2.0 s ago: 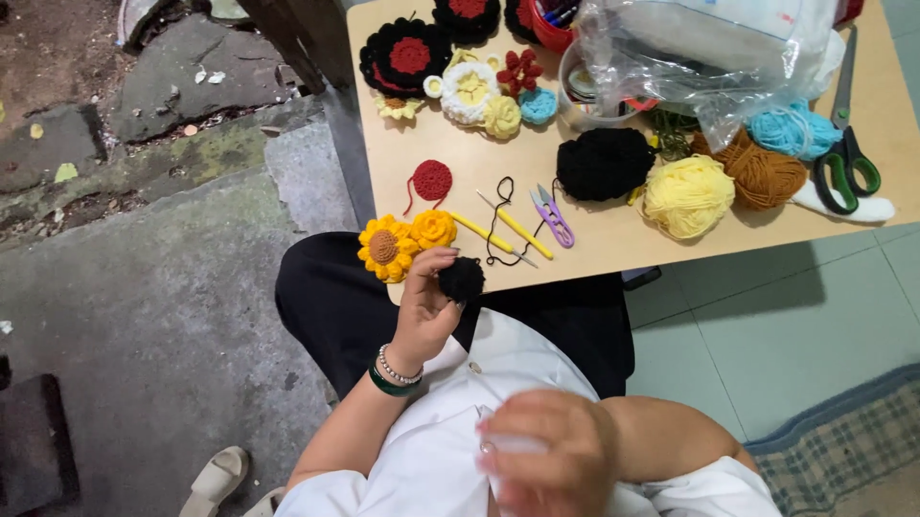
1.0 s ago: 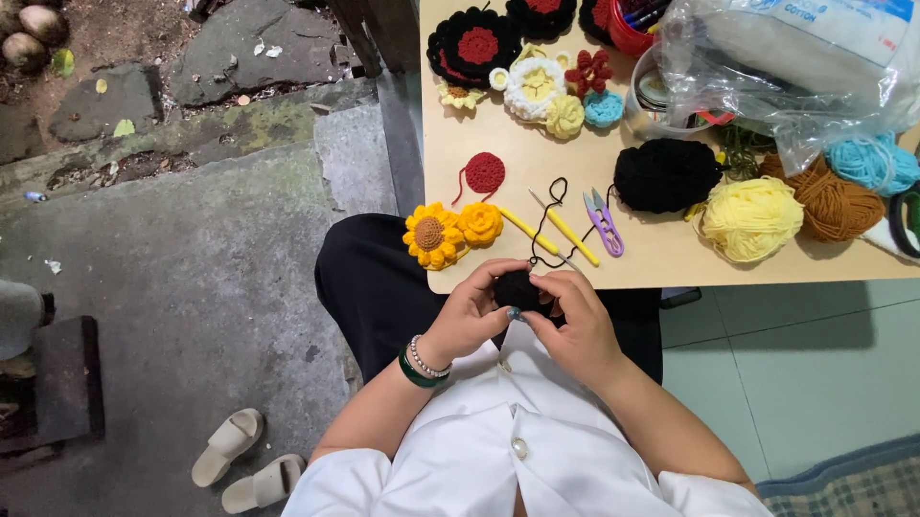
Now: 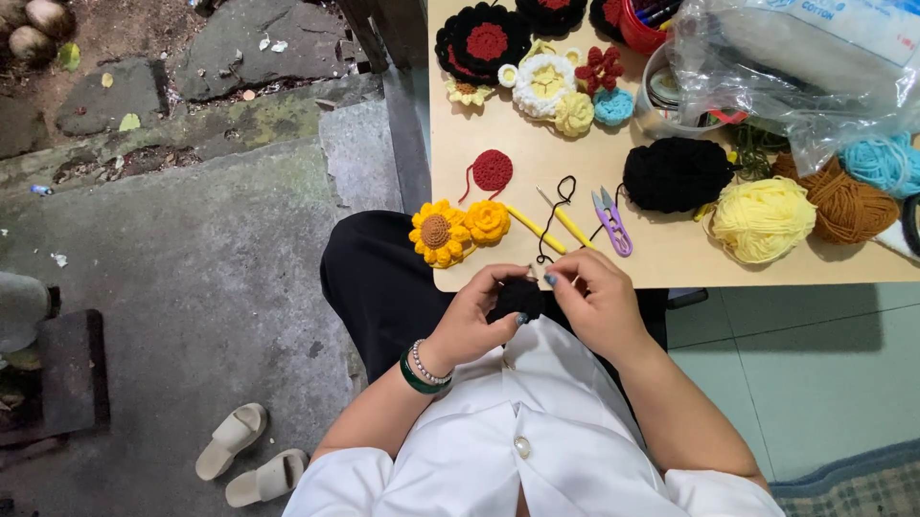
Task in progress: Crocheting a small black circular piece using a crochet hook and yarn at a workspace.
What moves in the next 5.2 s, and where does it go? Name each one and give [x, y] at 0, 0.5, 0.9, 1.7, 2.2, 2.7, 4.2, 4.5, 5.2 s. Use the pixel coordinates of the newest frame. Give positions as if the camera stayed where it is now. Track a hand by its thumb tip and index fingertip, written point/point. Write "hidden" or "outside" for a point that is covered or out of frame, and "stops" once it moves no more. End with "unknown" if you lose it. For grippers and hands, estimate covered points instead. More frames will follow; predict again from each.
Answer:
small black crocheted circle: [517, 299] [509, 275] [509, 253] [509, 247] stops
left hand: [521, 317]/[525, 270] [511, 293]/[507, 238] [512, 269]/[502, 227] [513, 263]/[498, 217] stops
right hand: [551, 274]/[549, 270] [559, 289]/[566, 264] [685, 296]/[723, 293] [653, 299]/[703, 308] [677, 313]/[699, 285] [698, 319]/[713, 292] [695, 284]/[725, 294] [694, 266]/[727, 279] [660, 281]/[699, 283]

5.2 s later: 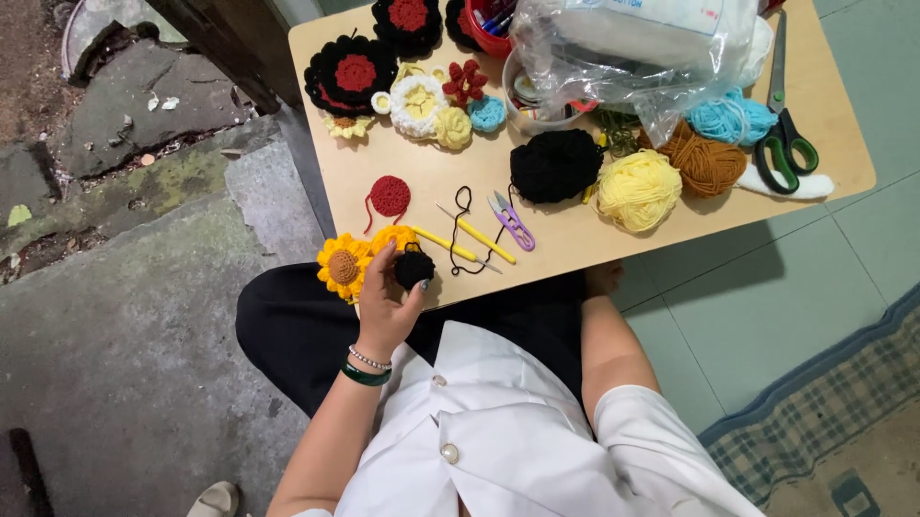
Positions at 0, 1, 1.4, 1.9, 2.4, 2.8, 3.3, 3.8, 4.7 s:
right hand: [588, 258]/[621, 252] [593, 276]/[632, 256] [603, 266]/[622, 256] [619, 263]/[647, 248] [608, 259]/[610, 257] [599, 265]/[613, 257] [602, 270]/[613, 257] stops

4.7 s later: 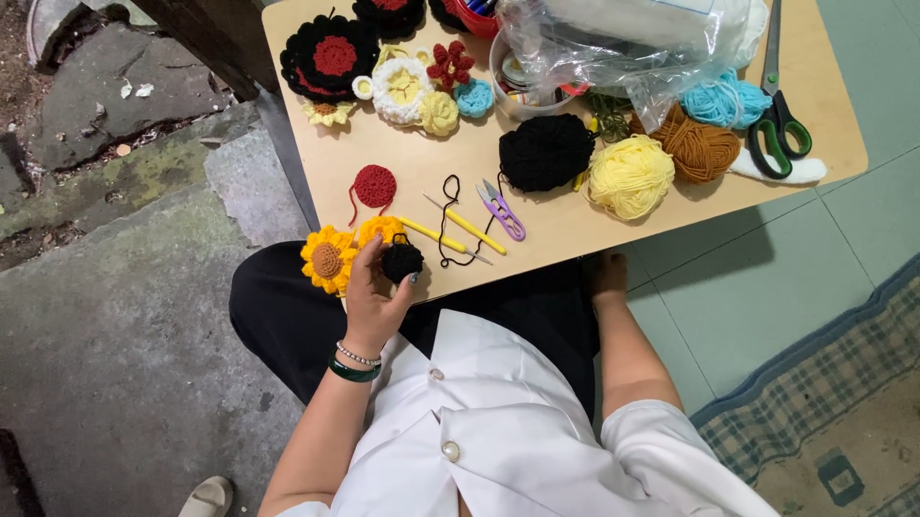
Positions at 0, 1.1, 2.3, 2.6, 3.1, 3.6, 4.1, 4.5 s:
small black crocheted circle: [402, 263] [401, 264] [394, 274] [390, 280] [406, 284] [400, 287] [403, 287] [389, 294]
left hand: [412, 277]/[378, 236] [411, 278]/[377, 237] [408, 293]/[369, 255] [395, 308]/[370, 278] [407, 291]/[402, 274] [409, 292]/[411, 287] [402, 292]/[406, 284] [376, 288]/[383, 282]
right hand: [593, 269]/[602, 250] [587, 252]/[600, 251] [591, 271]/[600, 262] [477, 285]/[458, 272] [433, 278]/[433, 276] [448, 317]/[452, 316] [491, 409]/[485, 416] [491, 363]/[477, 353]

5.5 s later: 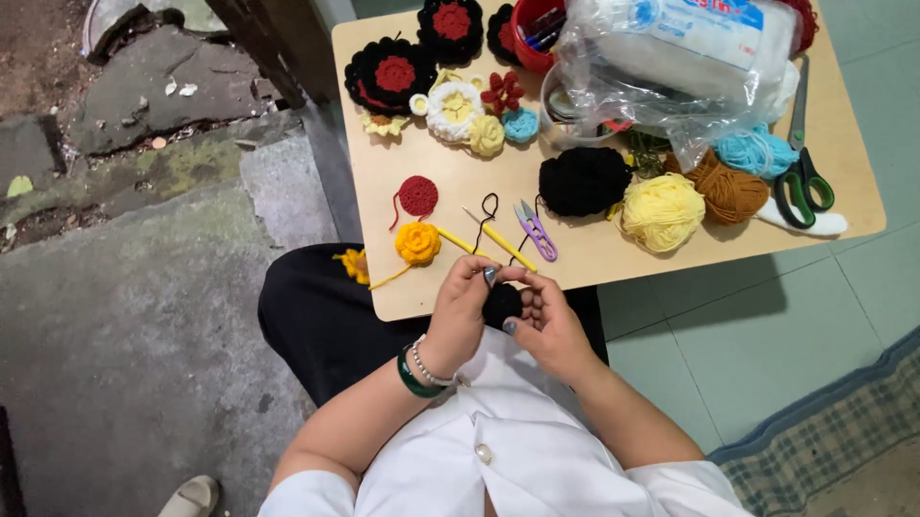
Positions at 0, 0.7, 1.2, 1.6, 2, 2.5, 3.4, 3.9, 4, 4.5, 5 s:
small black crocheted circle: [502, 304] [529, 298] [554, 299] [556, 291] [551, 281] [459, 286] [520, 249] [524, 237] [526, 239] [518, 253] [505, 276]
crocheted sunflower: [352, 264] [360, 266] [354, 239] [345, 206] [517, 196] stops
light blue yarn skein: [756, 152] [756, 152] [756, 152] [756, 152] [756, 152] [737, 137] [732, 91] [502, 199] [505, 200] [515, 213] [496, 234]
left hand: [489, 271]/[493, 266] [349, 273]/[352, 240] [377, 290]/[376, 286] [325, 206]/[333, 195] [516, 262]/[519, 224] [447, 262]/[464, 252] [524, 267]/[514, 216] [523, 249]/[500, 192] [525, 250]/[501, 191] [516, 256]/[506, 201] [497, 255]/[501, 235]
right hand: [508, 324]/[516, 274] [542, 309]/[536, 290] [568, 308]/[559, 293] [570, 299]/[561, 287] [549, 299]/[561, 273] [743, 159]/[744, 144] [767, 70]/[779, 39] [528, 204]/[503, 181] [540, 206]/[498, 186] [530, 238]/[497, 187] [520, 270]/[489, 208]

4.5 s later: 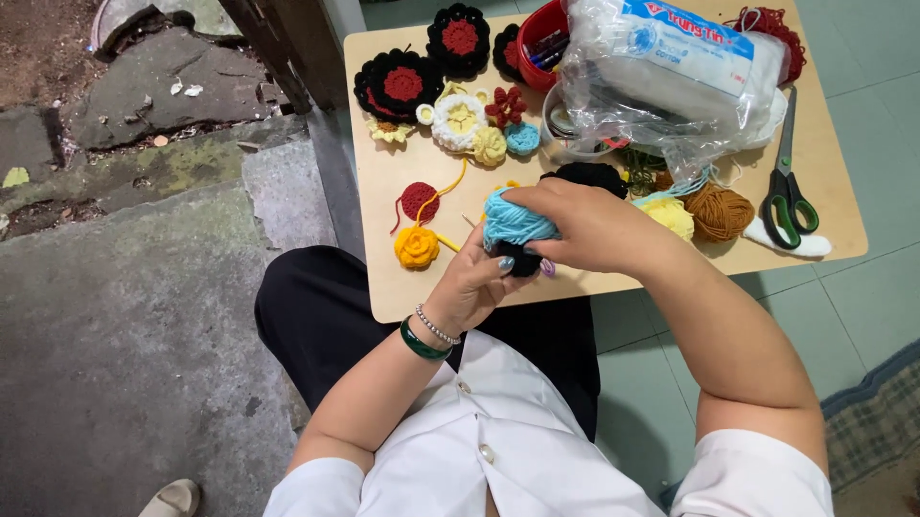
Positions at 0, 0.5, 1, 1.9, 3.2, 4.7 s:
small black crocheted circle: [517, 260] [506, 282] hidden hidden hidden hidden
light blue yarn skein: [517, 221] [498, 241] [384, 282] [646, 409] [778, 370] [818, 408]
left hand: [516, 263]/[508, 211] [497, 261]/[502, 243] [355, 261]/[378, 251] [604, 341]/[612, 298] [571, 392]/[570, 373] [482, 344]/[490, 357]
right hand: [530, 246]/[501, 196] [520, 277]/[492, 216] [690, 195]/[661, 168] [900, 318]/[838, 307] [747, 355]/[719, 336] [842, 411]/[821, 382]

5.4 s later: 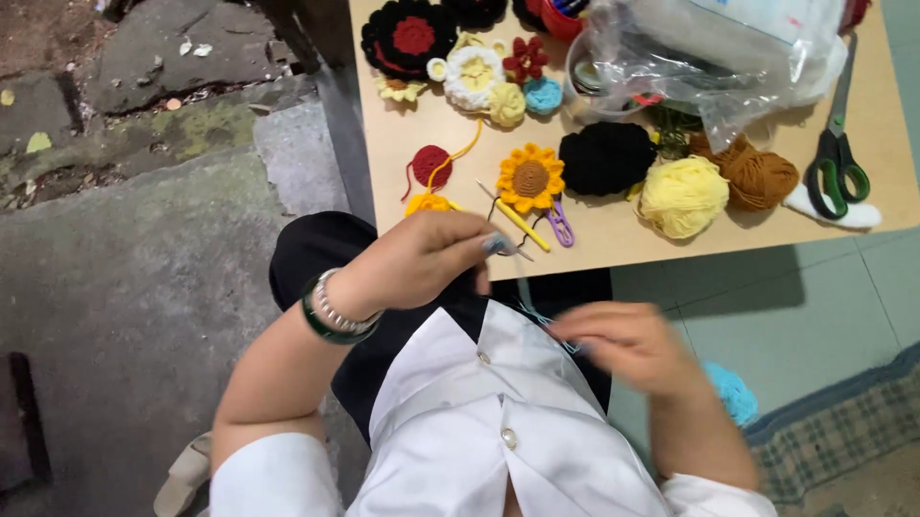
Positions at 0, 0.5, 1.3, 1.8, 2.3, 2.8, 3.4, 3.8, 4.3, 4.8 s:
small black crocheted circle: hidden [413, 231] [446, 248] [460, 253] [445, 255] [445, 255] hidden hidden hidden hidden
left hand: [494, 241]/[512, 259] [428, 173]/[451, 179] [462, 205]/[466, 183] [494, 288]/[470, 218] [548, 292]/[545, 267] [505, 281]/[516, 289] [480, 270]/[489, 258] [476, 273]/[491, 245] [464, 267]/[484, 288] [463, 272]/[482, 268]
right hand: [580, 329]/[564, 318] [554, 330]/[539, 326] [623, 320]/[606, 322] [696, 262]/[679, 248] [539, 269]/[526, 257] [538, 263]/[541, 235] [512, 245]/[509, 247] [482, 261]/[475, 251] [487, 282]/[473, 237] [486, 250]/[480, 248]

